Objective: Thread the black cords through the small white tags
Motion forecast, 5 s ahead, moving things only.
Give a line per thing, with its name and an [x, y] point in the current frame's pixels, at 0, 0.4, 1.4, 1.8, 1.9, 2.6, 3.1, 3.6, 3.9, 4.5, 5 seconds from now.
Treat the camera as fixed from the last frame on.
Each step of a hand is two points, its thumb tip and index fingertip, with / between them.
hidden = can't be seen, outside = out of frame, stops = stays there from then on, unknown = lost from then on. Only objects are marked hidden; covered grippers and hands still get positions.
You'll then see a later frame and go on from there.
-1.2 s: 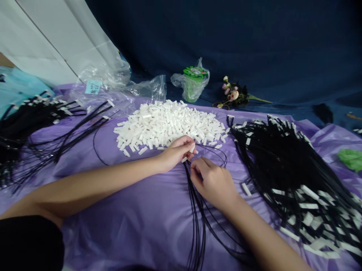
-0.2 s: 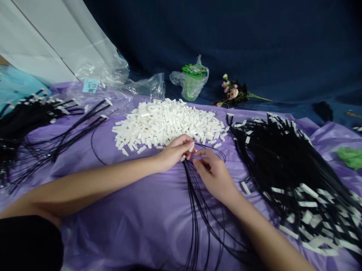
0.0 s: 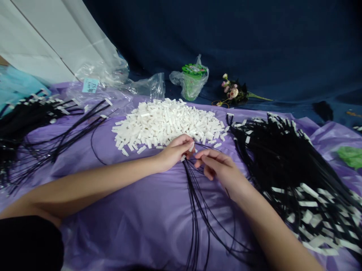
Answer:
right hand: [201, 156]/[196, 157] [244, 132]/[236, 136] [207, 152]/[206, 156] [205, 153]/[206, 159] [205, 152]/[206, 159] [207, 149]/[208, 161] [206, 149]/[207, 162] [205, 151]/[204, 160] [214, 172]/[215, 174] [194, 182]/[197, 184] [202, 163]/[206, 171]

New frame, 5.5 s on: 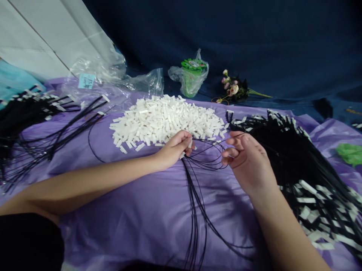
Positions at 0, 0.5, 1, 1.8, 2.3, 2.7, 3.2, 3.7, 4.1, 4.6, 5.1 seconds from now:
small white plastic tag: [190, 143] [190, 145] [190, 146] [192, 148] [193, 151] stops
left hand: [193, 139]/[191, 141] [194, 139]/[192, 142] [193, 141]/[192, 144] [195, 144]/[194, 146] stops
right hand: [241, 136]/[233, 136] [242, 142]/[234, 137] [210, 152]/[208, 156] [209, 152]/[204, 153] [205, 153]/[201, 156] [210, 153]/[209, 146] [198, 177]/[195, 180] [238, 145]/[236, 145] [234, 146]/[232, 142] [215, 155]/[214, 159] [213, 154]/[212, 158]

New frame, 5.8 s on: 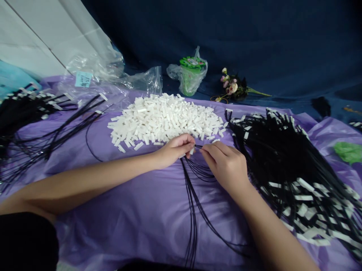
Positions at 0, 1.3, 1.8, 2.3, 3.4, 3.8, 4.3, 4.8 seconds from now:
right hand: [204, 149]/[204, 149] [185, 172]/[187, 173] [188, 168]/[187, 171] [202, 157]/[195, 161] [209, 158]/[205, 163] [208, 159]/[204, 164] [208, 157]/[202, 157] [211, 155]/[207, 153]

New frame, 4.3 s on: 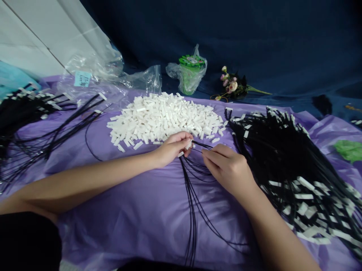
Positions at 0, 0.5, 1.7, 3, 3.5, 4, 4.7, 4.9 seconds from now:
right hand: [207, 156]/[202, 156] [211, 154]/[207, 152] [194, 168]/[191, 168] [186, 165]/[186, 169] [186, 169]/[184, 171] [186, 166]/[183, 168] [187, 168]/[186, 172] [188, 168]/[187, 172]

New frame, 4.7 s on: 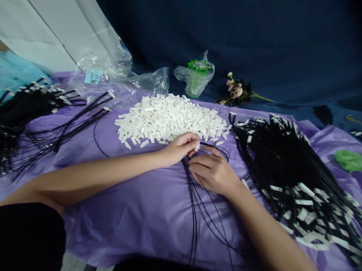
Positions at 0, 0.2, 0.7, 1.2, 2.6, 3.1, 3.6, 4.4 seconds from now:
right hand: [193, 168]/[191, 171] [193, 168]/[192, 172] [206, 159]/[206, 159] [282, 130]/[273, 133] [205, 154]/[203, 161] [204, 155]/[203, 161] [204, 154]/[202, 160] [200, 154]/[199, 163]

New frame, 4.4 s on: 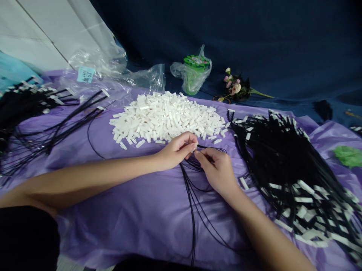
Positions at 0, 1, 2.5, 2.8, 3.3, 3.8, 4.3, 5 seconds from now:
small white plastic tag: [193, 148] [189, 140] [189, 138] [189, 138] [190, 139] stops
left hand: [197, 145]/[197, 147] [191, 134]/[190, 136] [191, 134]/[190, 135] [191, 134]/[190, 135] [191, 134]/[191, 135] [193, 136]/[194, 137] stops
right hand: [197, 153]/[196, 162] [191, 175]/[195, 178] [201, 156]/[196, 159] [235, 138]/[229, 141] [249, 143]/[248, 139] [207, 153]/[204, 154] [206, 152]/[202, 152] [203, 154]/[199, 154]

